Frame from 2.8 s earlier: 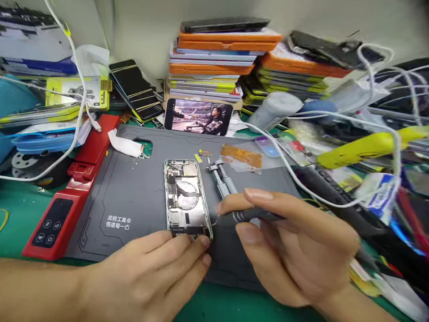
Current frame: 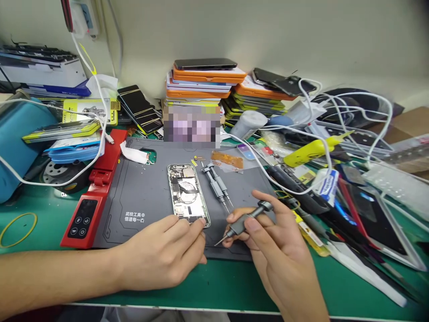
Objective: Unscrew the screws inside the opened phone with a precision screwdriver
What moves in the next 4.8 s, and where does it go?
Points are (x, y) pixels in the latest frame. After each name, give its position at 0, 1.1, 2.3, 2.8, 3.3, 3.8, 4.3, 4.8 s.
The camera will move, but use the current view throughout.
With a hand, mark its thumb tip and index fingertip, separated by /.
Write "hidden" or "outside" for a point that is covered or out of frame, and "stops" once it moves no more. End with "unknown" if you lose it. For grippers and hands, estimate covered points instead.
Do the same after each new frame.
gray precision screwdriver: (245, 222) (237, 225) (235, 227) (234, 227) (308, 210) (240, 201) (238, 203) (244, 213)
right hand: (248, 215)/(251, 193) (239, 218)/(238, 196) (236, 222)/(236, 198) (236, 222)/(236, 196) (284, 209)/(341, 187) (225, 208)/(243, 185) (223, 209)/(238, 184) (236, 218)/(257, 189)

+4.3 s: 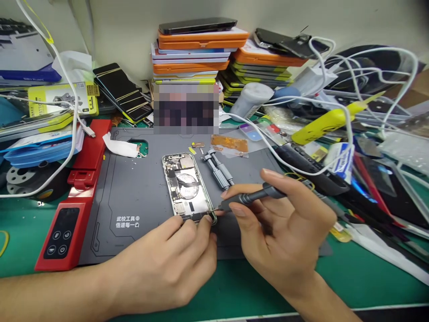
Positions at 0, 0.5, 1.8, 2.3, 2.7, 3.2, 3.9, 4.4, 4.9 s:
gray precision screwdriver: (249, 198) (261, 212) (250, 203) (248, 203) (241, 205) (233, 204) (231, 204) (229, 211) (227, 210)
left hand: (205, 263)/(213, 237) (205, 260)/(211, 237) (206, 261)/(211, 236) (206, 261)/(211, 236) (206, 261)/(212, 237) (205, 257)/(211, 236) (207, 259)/(211, 236) (219, 270)/(218, 250) (230, 295)/(185, 294)
right hand: (230, 205)/(250, 175) (248, 216)/(281, 181) (234, 208)/(261, 179) (229, 210)/(261, 181) (232, 211)/(265, 187) (237, 208)/(245, 187) (225, 200)/(213, 193) (253, 216)/(226, 215) (248, 211)/(226, 214)

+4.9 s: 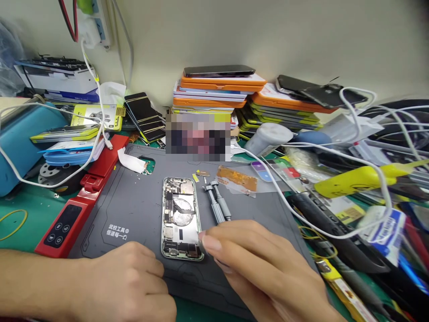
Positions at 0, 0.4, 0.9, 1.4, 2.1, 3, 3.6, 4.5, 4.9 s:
gray precision screwdriver: (206, 245) (203, 246) (208, 245) (211, 242) (241, 246) (207, 246) (205, 249) (205, 247) (211, 245)
left hand: outside/(152, 319) (186, 296)/(159, 299) (184, 286)/(162, 292) (187, 290)/(159, 294) (188, 295)/(158, 293) (187, 297)/(159, 293) (188, 298)/(160, 293) (190, 302)/(171, 290) (193, 303)/(169, 292)
right hand: (231, 254)/(200, 248) (218, 254)/(192, 246) (212, 248)/(196, 236) (212, 242)/(197, 232) (226, 258)/(244, 224) (219, 252)/(205, 210) (214, 257)/(201, 214) (211, 248)/(198, 212) (217, 245)/(207, 209)

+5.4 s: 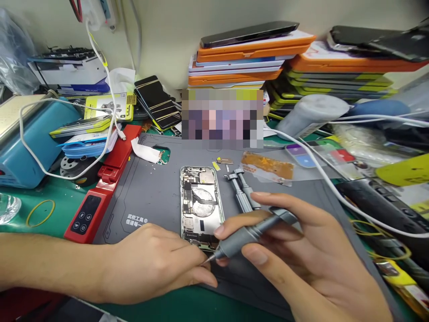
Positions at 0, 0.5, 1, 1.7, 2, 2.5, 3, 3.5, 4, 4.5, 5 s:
gray precision screwdriver: (249, 234) (250, 226) (249, 229) (247, 227) (245, 227) (246, 226) (245, 226) stops
left hand: (218, 286)/(194, 273) (208, 269)/(207, 265) (210, 272)/(210, 270) (202, 265)/(217, 265) (207, 272)/(213, 265) (198, 260)/(214, 262) (203, 267)/(219, 259) (204, 273)/(217, 265) (210, 277)/(224, 260) (212, 277)/(224, 262) (214, 277)/(228, 264)
right hand: (243, 238)/(248, 200) (253, 224)/(252, 190) (253, 227)/(249, 190) (254, 220)/(248, 184) (249, 222)/(245, 185) (250, 220)/(243, 184) (248, 223)/(246, 189) (251, 222)/(245, 188) (251, 216)/(238, 183) stops

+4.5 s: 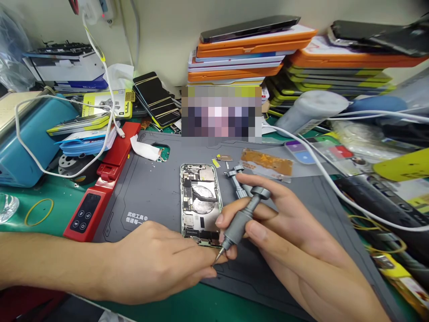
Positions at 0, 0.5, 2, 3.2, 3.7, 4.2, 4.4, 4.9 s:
gray precision screwdriver: (242, 221) (242, 222) (242, 223) (281, 210) (258, 221) (256, 223) (270, 211) (290, 199)
left hand: (212, 273)/(224, 258) (214, 273)/(228, 260) (212, 270)/(224, 264) outside/(220, 300) (205, 313)/(210, 283) (207, 311)/(210, 283) (215, 300)/(221, 277) (207, 263)/(216, 239)
right hand: (248, 211)/(235, 179) (248, 212)/(235, 180) (251, 213)/(236, 182) (258, 218)/(316, 166) (235, 232)/(264, 196) (240, 235)/(262, 196) (252, 223)/(289, 181) (290, 204)/(324, 157)

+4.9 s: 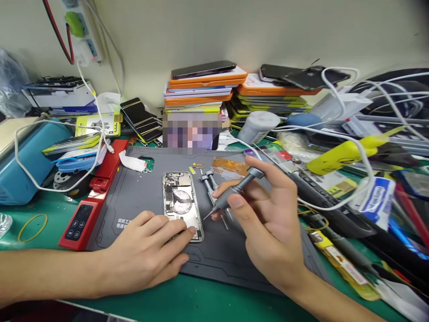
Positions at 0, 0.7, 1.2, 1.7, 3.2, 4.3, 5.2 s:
gray precision screwdriver: (232, 193) (227, 195) (230, 194) (229, 194) (235, 215) (232, 215) (229, 213)
left hand: (187, 255)/(193, 234) (188, 238)/(191, 231) (192, 242)/(192, 233) (191, 238)/(190, 235) (193, 242)/(201, 242) stops
right hand: (233, 197)/(246, 164) (227, 197)/(239, 164) (227, 195)/(240, 163) (229, 197)/(242, 164) (231, 225)/(254, 184) (228, 223)/(247, 185) (225, 219)/(240, 181)

